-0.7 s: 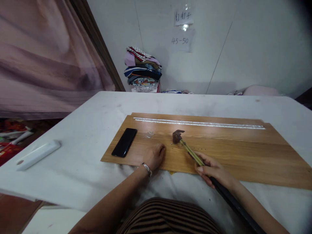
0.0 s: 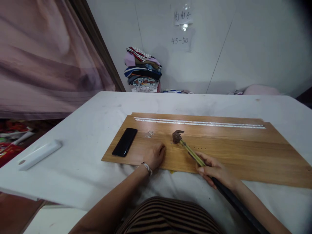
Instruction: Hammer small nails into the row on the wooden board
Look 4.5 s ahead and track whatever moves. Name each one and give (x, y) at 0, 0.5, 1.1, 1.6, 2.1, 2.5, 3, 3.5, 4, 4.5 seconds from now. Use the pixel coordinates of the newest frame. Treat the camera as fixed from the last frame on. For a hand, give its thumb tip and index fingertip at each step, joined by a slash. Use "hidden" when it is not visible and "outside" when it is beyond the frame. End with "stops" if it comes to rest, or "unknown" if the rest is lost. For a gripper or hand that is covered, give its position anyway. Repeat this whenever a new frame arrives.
claw hammer with yellow and black handle: (210, 174) (209, 175) (201, 155) (140, 163) (146, 178) stops
left hand: (149, 149)/(149, 151) (153, 150)/(153, 153) (175, 115)/(177, 119) (155, 130)/(152, 133) (158, 147)/(153, 152) (158, 146)/(154, 152) (159, 146)/(154, 150) (158, 143)/(155, 145) stops
right hand: (183, 170)/(174, 153) (182, 169)/(173, 152) (189, 154)/(185, 137) (187, 149)/(183, 143) (185, 152)/(180, 145) stops

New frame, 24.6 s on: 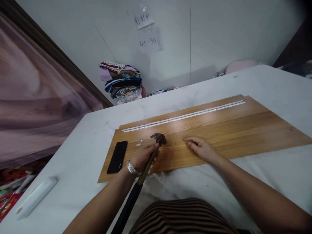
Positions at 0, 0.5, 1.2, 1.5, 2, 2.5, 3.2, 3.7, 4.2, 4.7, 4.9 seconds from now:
claw hammer with yellow and black handle: (139, 183) (139, 182) (139, 182) (139, 181) (152, 147) (198, 156) (208, 170) (198, 172) (193, 180) (191, 183) (190, 184)
left hand: (144, 145)/(145, 149) (144, 145)/(144, 149) (144, 145)/(144, 148) (143, 144)/(144, 147) (130, 114)/(136, 117) (158, 123)/(161, 128) (143, 151)/(146, 153) unknown
right hand: (174, 144)/(169, 143) (174, 145)/(168, 143) (173, 144)/(168, 143) (173, 145)/(168, 143) (173, 144)/(168, 141) (177, 146)/(167, 141) (170, 153)/(168, 153) (160, 154)/(166, 158) (154, 155)/(162, 159) (150, 155)/(159, 160) (150, 155)/(158, 160)

